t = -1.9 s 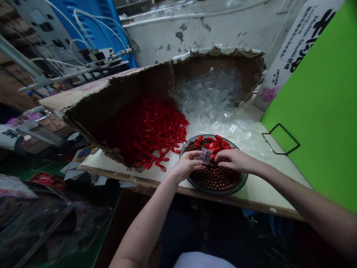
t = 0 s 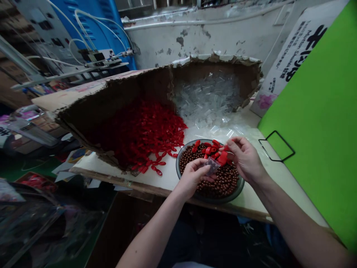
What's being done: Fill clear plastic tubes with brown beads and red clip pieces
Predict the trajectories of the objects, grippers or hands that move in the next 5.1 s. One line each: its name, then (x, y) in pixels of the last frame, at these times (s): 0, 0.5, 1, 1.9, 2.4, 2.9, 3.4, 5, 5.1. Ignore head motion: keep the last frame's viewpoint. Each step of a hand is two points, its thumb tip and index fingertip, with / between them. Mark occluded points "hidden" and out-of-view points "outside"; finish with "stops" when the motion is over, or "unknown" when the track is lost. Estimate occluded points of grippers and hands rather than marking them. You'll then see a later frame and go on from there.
clear plastic tube: (212, 166) (212, 166) (212, 167) (210, 169) (209, 171) (204, 173) (218, 187) hidden hidden
red plastic clip cap: (223, 157) (216, 157) (216, 157) (213, 163) (212, 166) (209, 165) (224, 188) hidden hidden
left hand: (213, 166)/(213, 165) (212, 164)/(212, 164) (211, 162)/(211, 164) (210, 165)/(212, 170) (206, 167)/(210, 170) (202, 164)/(205, 172) (218, 174)/(217, 189) unknown
right hand: (228, 141)/(231, 142) (225, 161)/(231, 155) (222, 166)/(219, 154) (221, 171)/(217, 166) (218, 175)/(213, 163) (218, 173)/(216, 158) (217, 156)/(199, 162) (270, 177)/(269, 172) (271, 171)/(271, 167)

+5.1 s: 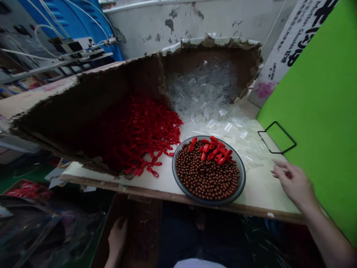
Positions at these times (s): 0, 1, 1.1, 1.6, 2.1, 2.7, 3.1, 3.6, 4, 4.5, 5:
clear plastic tube: hidden hidden hidden hidden hidden (212, 159) (211, 163) (204, 163) (204, 163) (203, 161) (207, 155)
right hand: (273, 167)/(272, 162) (206, 167)/(203, 167) (205, 167)/(202, 166) (214, 167)/(210, 162) (208, 171)/(203, 169) (217, 162)/(215, 152) (217, 167)/(215, 160) (216, 162)/(210, 155) (213, 166)/(210, 159) (219, 163)/(213, 158) (222, 163)/(218, 161)

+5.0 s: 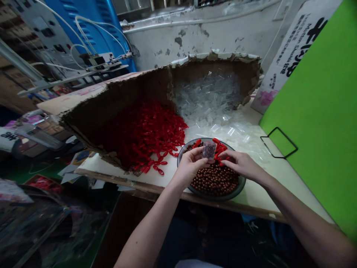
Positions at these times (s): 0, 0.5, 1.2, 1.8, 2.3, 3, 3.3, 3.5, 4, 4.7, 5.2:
clear plastic tube: (209, 150) (208, 152) (210, 162) (222, 169) (221, 167) (215, 164) (214, 166) (214, 165) (212, 163) (217, 176) (221, 188)
red plastic clip cap: hidden (220, 160) (223, 148) (228, 146) (222, 157) (219, 159) (217, 161) (217, 162) (215, 158) (223, 174) (226, 188)
left hand: (210, 160)/(210, 148) (209, 156)/(206, 151) (211, 161)/(211, 161) (222, 163)/(221, 165) (221, 164)/(221, 163) (220, 163)/(223, 165) (218, 163)/(222, 167) (218, 165)/(223, 164) (215, 161)/(219, 162) (226, 173)/(225, 182) (226, 178)/(221, 194)
right hand: (224, 161)/(220, 159) (222, 162)/(220, 160) (227, 149)/(223, 144) (232, 147)/(232, 140) (229, 156)/(230, 151) (224, 163)/(221, 157) (223, 165)/(219, 161) (222, 166)/(219, 162) (222, 164)/(215, 155) (221, 142)/(207, 141) (221, 149)/(203, 152)

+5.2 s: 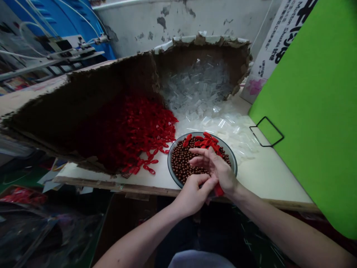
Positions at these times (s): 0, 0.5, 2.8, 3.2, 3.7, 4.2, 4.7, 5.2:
clear plastic tube: (213, 189) (164, 193) hidden hidden hidden hidden hidden hidden
red plastic clip cap: (218, 190) (170, 186) hidden hidden hidden hidden hidden hidden
clear plastic tube: hidden hidden hidden hidden hidden hidden (227, 150) (218, 154)
left hand: (218, 179)/(212, 195) (171, 188)/(173, 192) unknown
right hand: (212, 148)/(193, 151) (233, 140)/(226, 137) unknown

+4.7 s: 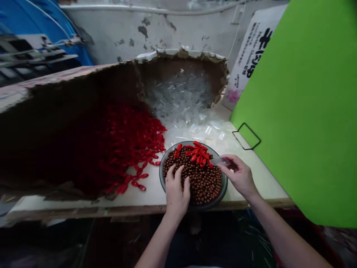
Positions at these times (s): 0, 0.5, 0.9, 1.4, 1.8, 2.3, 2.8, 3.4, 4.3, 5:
clear plastic tube: (219, 160) (211, 165) (204, 168) (196, 173) (195, 168) (197, 179) (189, 173) (189, 160) (198, 164) (197, 161)
left hand: (185, 177)/(183, 166) (184, 179)/(181, 164) (182, 181)/(182, 164) (184, 180)/(184, 166) (197, 176)/(193, 162) (200, 190)/(198, 171) (193, 184)/(190, 167) (194, 172)/(187, 152) (203, 176)/(194, 152) (203, 174)/(195, 152)
right hand: (220, 165)/(220, 159) (207, 171)/(205, 174) (199, 177)/(190, 176) (199, 176)/(196, 168) (201, 174)/(195, 158) (205, 181)/(201, 177) (202, 177)/(200, 176) (204, 167)/(200, 163) stops

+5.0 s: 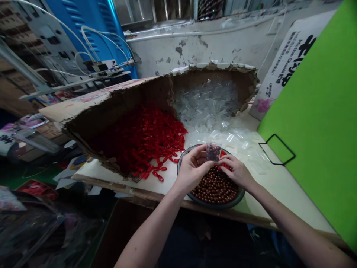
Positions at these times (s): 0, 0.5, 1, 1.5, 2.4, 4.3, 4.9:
clear plastic tube: (213, 153) (211, 153) (214, 170) (217, 169) (215, 174) hidden hidden
red plastic clip cap: (223, 162) (221, 158) (220, 158) (219, 163) (218, 166) hidden hidden
left hand: (217, 163)/(212, 146) (215, 162)/(211, 147) (213, 169)/(214, 166) (216, 169)/(217, 167) (214, 170)/(214, 170) (141, 210)/(138, 208) (200, 173)/(199, 161)
right hand: (221, 166)/(218, 165) (221, 158)/(223, 156) (221, 165)/(219, 154) (225, 168)/(220, 161) (227, 169)/(221, 161) (244, 167)/(245, 163) (224, 177)/(222, 176)

